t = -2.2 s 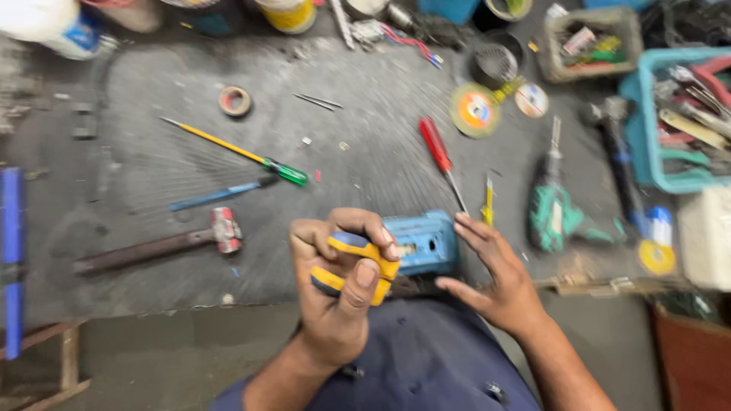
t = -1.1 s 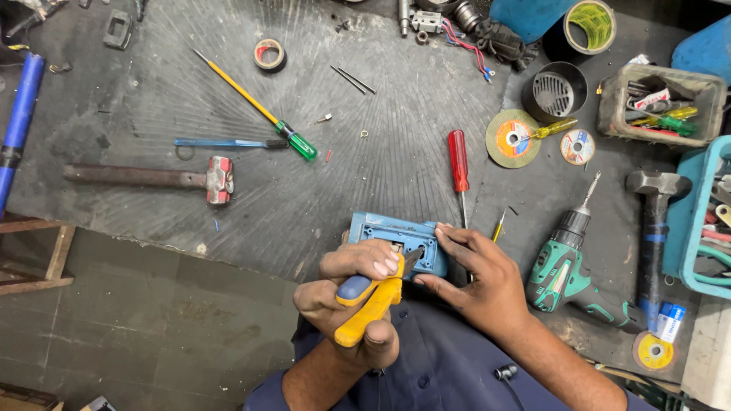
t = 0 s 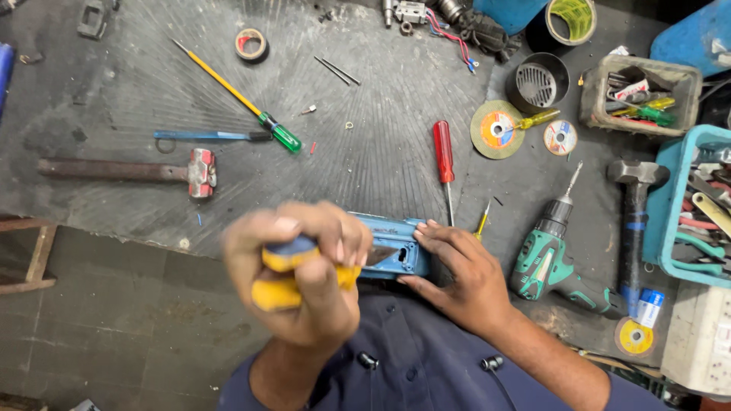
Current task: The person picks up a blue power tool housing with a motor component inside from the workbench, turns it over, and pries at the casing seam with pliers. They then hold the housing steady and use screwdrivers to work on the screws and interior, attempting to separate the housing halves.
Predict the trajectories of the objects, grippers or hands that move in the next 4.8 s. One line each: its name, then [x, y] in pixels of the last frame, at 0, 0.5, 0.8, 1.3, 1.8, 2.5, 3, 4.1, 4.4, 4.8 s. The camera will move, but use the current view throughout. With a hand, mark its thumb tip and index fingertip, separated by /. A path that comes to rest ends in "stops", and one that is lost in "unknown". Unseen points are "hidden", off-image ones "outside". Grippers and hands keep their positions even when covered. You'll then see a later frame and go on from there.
blue power tool housing: [388, 245] [388, 240] [398, 241] [405, 243] [407, 243] [409, 248] [411, 257] [402, 265] [381, 262] [351, 262]
yellow-handled needle-nose pliers: [320, 272] [322, 314] [352, 264] [358, 260] [354, 254] [354, 264] [362, 263] [335, 281] [274, 265] [280, 154]
left hand: [322, 275]/[297, 237] [364, 323]/[291, 281] [348, 285]/[322, 250] [358, 284]/[338, 239] [357, 276]/[334, 233] [351, 309]/[338, 249] [364, 315]/[344, 259] [320, 373]/[301, 297] [204, 344]/[212, 283] [285, 170]/[256, 141]
right hand: [406, 280]/[421, 232] [411, 277]/[427, 230] [410, 277]/[427, 230] [411, 277]/[427, 230] [410, 278]/[427, 231] [410, 282]/[428, 237] [406, 288]/[425, 244] [405, 298]/[425, 254] [400, 299]/[423, 252] [288, 327]/[296, 257]

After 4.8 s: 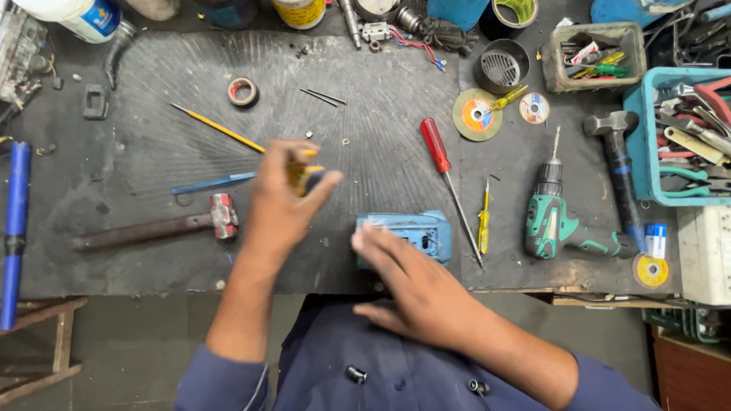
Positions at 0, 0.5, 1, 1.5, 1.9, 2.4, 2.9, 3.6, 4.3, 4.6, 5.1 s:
blue power tool housing: [411, 236] [364, 217] [375, 248] [408, 282] [376, 237] [454, 327] [375, 241] [389, 282] [374, 238] stops
left hand: [332, 175]/[305, 155] [298, 232]/[296, 207] [356, 287]/[346, 196] [381, 305]/[371, 220] [375, 258]/[362, 187] [401, 272]/[403, 251] [375, 281]/[367, 197] [327, 301]/[377, 246] [344, 218]/[365, 191] [342, 224]/[352, 184] [337, 228]/[350, 196]
right hand: [368, 310]/[367, 241] [372, 255]/[379, 190] [361, 284]/[391, 210] [410, 267]/[431, 217] [368, 254]/[384, 198] [414, 305]/[487, 237] [368, 277]/[392, 201] [503, 315]/[414, 248] [414, 205]/[388, 193] [410, 216]/[399, 202] [422, 224]/[414, 215]

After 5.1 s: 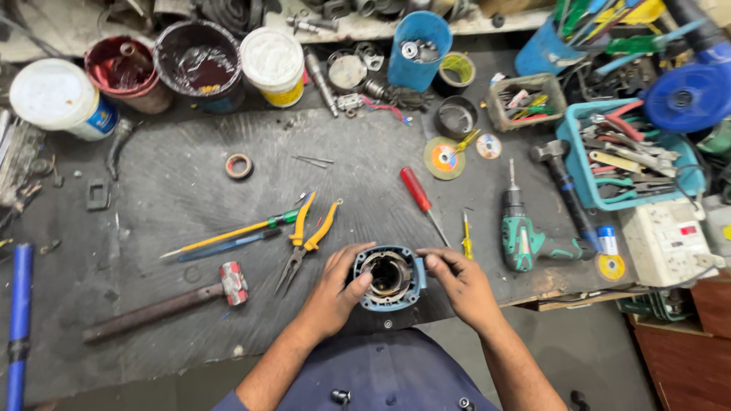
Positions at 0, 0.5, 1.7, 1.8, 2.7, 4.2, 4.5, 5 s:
blue power tool housing: [389, 277] [389, 258] stops
left hand: [369, 277]/[369, 247] [334, 275]/[348, 266] [569, 390]/[573, 391] outside outside outside outside outside
right hand: [431, 261]/[422, 254] [457, 274]/[467, 268] outside outside outside outside outside outside

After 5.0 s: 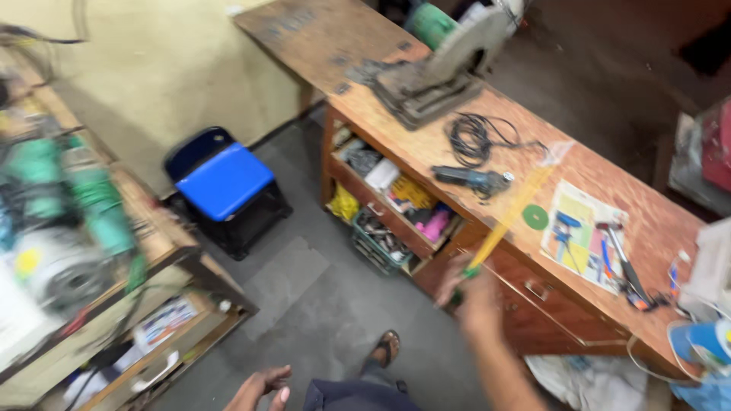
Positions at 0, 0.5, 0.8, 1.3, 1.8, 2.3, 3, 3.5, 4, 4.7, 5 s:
long yellow flathead screwdriver with green handle: [497, 234] outside outside outside outside outside outside outside outside stops
left hand: [284, 387]/[285, 369] outside outside outside unknown
right hand: [459, 281]/[455, 270] outside outside outside outside outside outside outside outside outside outside

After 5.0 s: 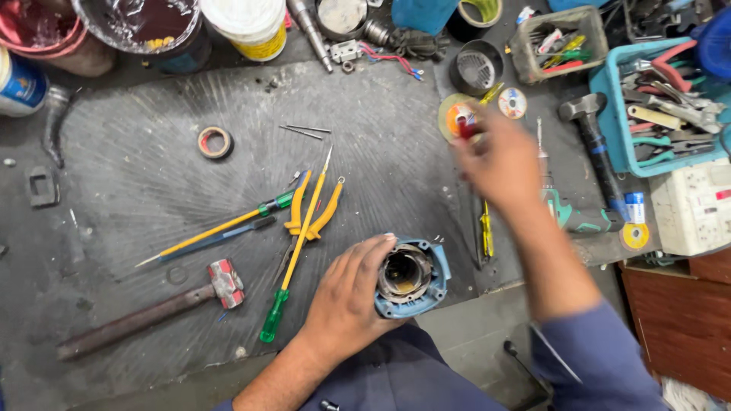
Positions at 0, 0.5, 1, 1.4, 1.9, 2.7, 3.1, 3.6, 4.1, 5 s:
blue power tool housing: [409, 277] [390, 290] [395, 295] [394, 298] [403, 284] [435, 251] [444, 243] [453, 230] stops
long yellow flathead screwdriver with green handle: [297, 245] [297, 245] [297, 245] [297, 245] [297, 245] [297, 245] [297, 245] [313, 220] [312, 229] [271, 183]
thin yellow screwdriver with green handle: [219, 229] [219, 229] [219, 229] [219, 229] [219, 229] [219, 229] [219, 229] [219, 229] [219, 229] [253, 208]
red-handled screwdriver: [471, 171] [516, 377] [437, 369] [421, 348] [384, 243] [425, 268] stops
left hand: [408, 311]/[389, 241] [393, 329]/[369, 271] [391, 329]/[375, 264] [390, 331]/[374, 269] [403, 318]/[384, 241] [430, 282]/[413, 216] [441, 277]/[427, 199] [341, 249]/[318, 218] [326, 265]/[311, 253] [269, 213]/[258, 205]
right hand: [462, 150]/[478, 111] [529, 376]/[549, 370] [426, 379]/[441, 376] [410, 349]/[420, 344] [398, 308]/[410, 296] [472, 251]/[477, 238] outside outside outside [505, 189]/[495, 149]

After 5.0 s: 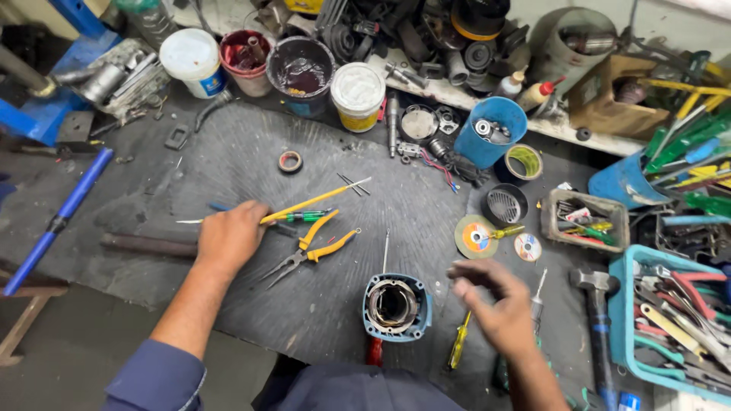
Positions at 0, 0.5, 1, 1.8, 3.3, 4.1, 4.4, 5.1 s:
blue power tool housing: [396, 307] [381, 314] [388, 306] stops
long yellow flathead screwdriver with green handle: [291, 209] [337, 259] [384, 321] [375, 306] [227, 292] [359, 324] [370, 328] [365, 323]
thin yellow screwdriver with green handle: [268, 219] [341, 274] [384, 334] [431, 299] [567, 339] [444, 351] [440, 343] [432, 332]
left hand: [271, 220]/[268, 211] [313, 286]/[318, 275] [350, 357]/[360, 343] [349, 323]/[358, 274] [278, 272]/[285, 262] [380, 300]/[376, 279] [383, 296]/[383, 275] [393, 291]/[391, 275]
right hand: [448, 291]/[456, 257] [354, 349]/[402, 283] [388, 344]/[403, 331] [468, 313]/[483, 305] [621, 362]/[583, 340] [471, 332]/[438, 332] [455, 325]/[432, 308] [444, 306]/[419, 300]

